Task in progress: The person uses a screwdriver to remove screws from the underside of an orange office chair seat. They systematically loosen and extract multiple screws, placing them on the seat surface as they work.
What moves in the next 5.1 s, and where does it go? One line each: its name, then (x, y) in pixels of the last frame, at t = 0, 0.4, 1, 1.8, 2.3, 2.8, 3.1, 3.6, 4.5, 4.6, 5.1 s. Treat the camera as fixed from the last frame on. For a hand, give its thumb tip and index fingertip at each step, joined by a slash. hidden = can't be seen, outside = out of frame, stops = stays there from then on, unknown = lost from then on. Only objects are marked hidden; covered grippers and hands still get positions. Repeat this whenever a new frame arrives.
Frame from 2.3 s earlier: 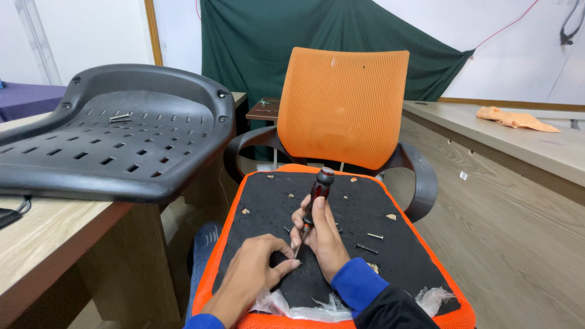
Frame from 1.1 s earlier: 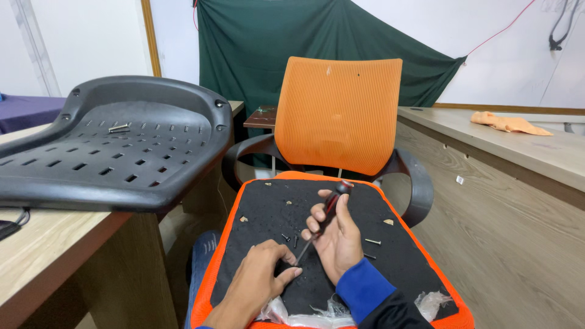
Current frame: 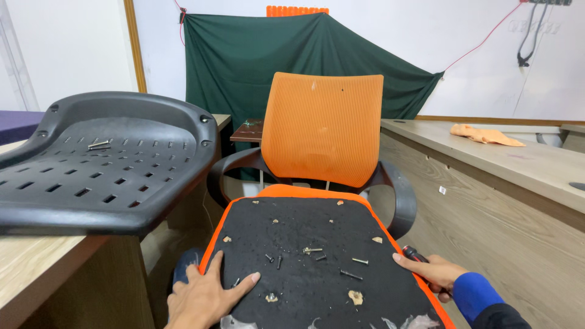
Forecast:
red and black screwdriver: (419, 261) (419, 257) (311, 246) (325, 275) (362, 312) (352, 312) (339, 279) (294, 229) (305, 238) stops
left hand: (256, 279)/(217, 255) (256, 284)/(219, 259) (280, 303)/(283, 284) outside/(280, 318) outside (299, 324)/(301, 321) (273, 300)/(270, 283) (268, 299)/(273, 280) (271, 301)/(279, 287) stops
right hand: (397, 257)/(424, 279) (400, 257)/(431, 273) (316, 209)/(298, 211) (302, 273)/(305, 271) outside outside (314, 274)/(325, 280) (297, 206)/(291, 202) (314, 216)/(306, 207) stops

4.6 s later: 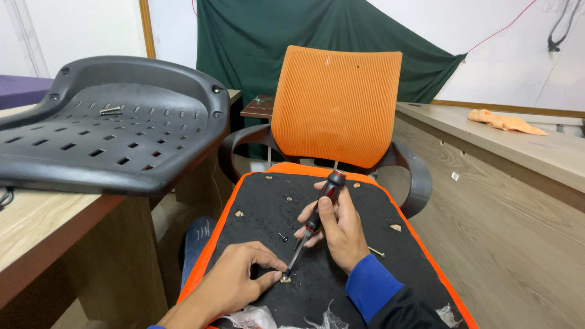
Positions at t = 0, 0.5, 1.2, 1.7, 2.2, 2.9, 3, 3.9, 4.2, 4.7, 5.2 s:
red and black screwdriver: (315, 218) (314, 218) (310, 218) (293, 214) (302, 212) (293, 211) (290, 212) (293, 214) (301, 214) stops
left hand: (278, 278)/(286, 266) (276, 279)/(286, 267) (288, 280)/(290, 261) (293, 275)/(284, 263) (292, 277)/(284, 262) (291, 275)/(281, 263) (291, 277)/(282, 263) (290, 277)/(282, 263) (289, 282)/(284, 257) (272, 281)/(276, 246) (272, 272)/(244, 234)
right hand: (325, 198)/(317, 188) (325, 199)/(314, 188) (318, 203)/(309, 191) (315, 174)/(292, 182) (327, 180)/(298, 187) (313, 186)/(275, 190) (305, 187)/(277, 199) (306, 197)/(280, 201) (317, 193)/(288, 199) (285, 227)/(289, 202) (307, 196)/(289, 195)

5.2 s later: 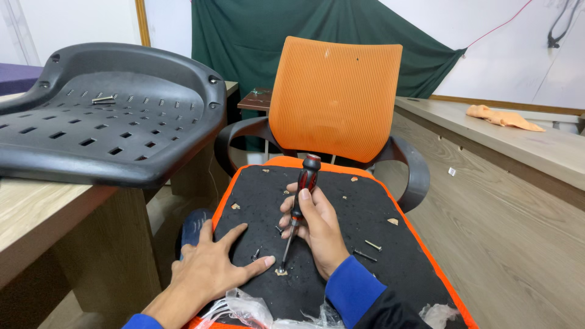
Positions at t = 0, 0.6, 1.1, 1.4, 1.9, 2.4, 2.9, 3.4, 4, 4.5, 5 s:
left hand: (270, 266)/(242, 228) (264, 265)/(238, 225) (272, 253)/(278, 227) stops
right hand: (305, 190)/(288, 189) (303, 188)/(298, 193) (304, 186)/(293, 194) (295, 197)/(295, 197) (321, 190)/(296, 192) (312, 188)/(298, 191) (319, 190)/(299, 188) (321, 190)/(302, 187) (309, 197)/(292, 194) stops

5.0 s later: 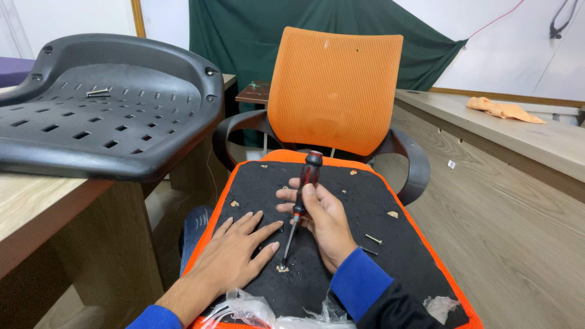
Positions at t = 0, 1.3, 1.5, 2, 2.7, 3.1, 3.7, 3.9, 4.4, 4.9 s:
red and black screwdriver: (301, 205) (312, 208) (298, 205) (294, 205) (311, 210) (311, 210) (310, 209) (300, 206) (302, 207) (295, 207)
right hand: (309, 188)/(294, 186) (314, 186)/(304, 186) (299, 189)/(293, 188) (296, 196)/(288, 192) (306, 188)/(300, 191) (302, 189)/(300, 193) (320, 187)/(304, 187) (304, 188)/(297, 185) (302, 190)/(301, 185) (294, 195)/(290, 187)

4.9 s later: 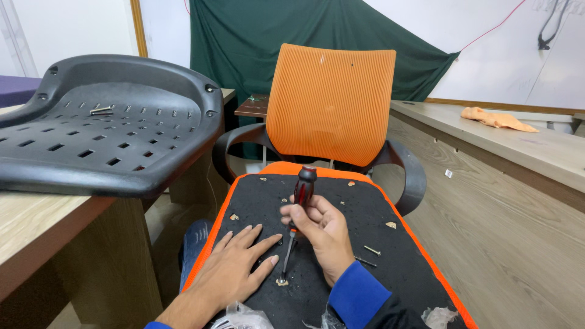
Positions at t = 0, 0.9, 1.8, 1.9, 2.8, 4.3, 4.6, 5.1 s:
right hand: (295, 208)/(291, 199) (305, 203)/(296, 198) (313, 201)/(298, 198) (298, 206)/(300, 202) (311, 199)/(296, 197) (301, 202)/(298, 201) (316, 202)/(298, 199) (312, 200)/(296, 197)

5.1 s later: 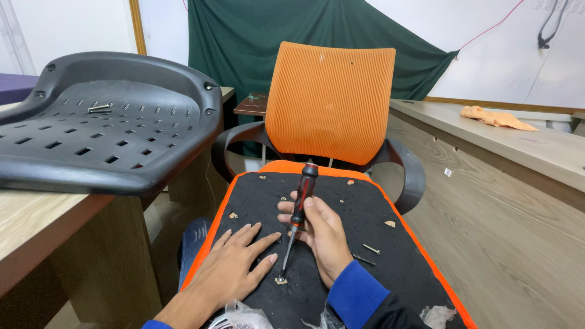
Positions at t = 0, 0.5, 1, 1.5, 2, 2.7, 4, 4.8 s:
red and black screwdriver: (298, 216) (295, 215) (300, 217) (295, 217) (307, 218) (313, 221) stops
right hand: (309, 198)/(293, 195) (297, 204)/(290, 201) (297, 201)/(294, 198) (298, 203)/(295, 199) (293, 207)/(300, 201) (320, 197)/(306, 199) (345, 190)/(315, 190) (346, 188)/(311, 187)

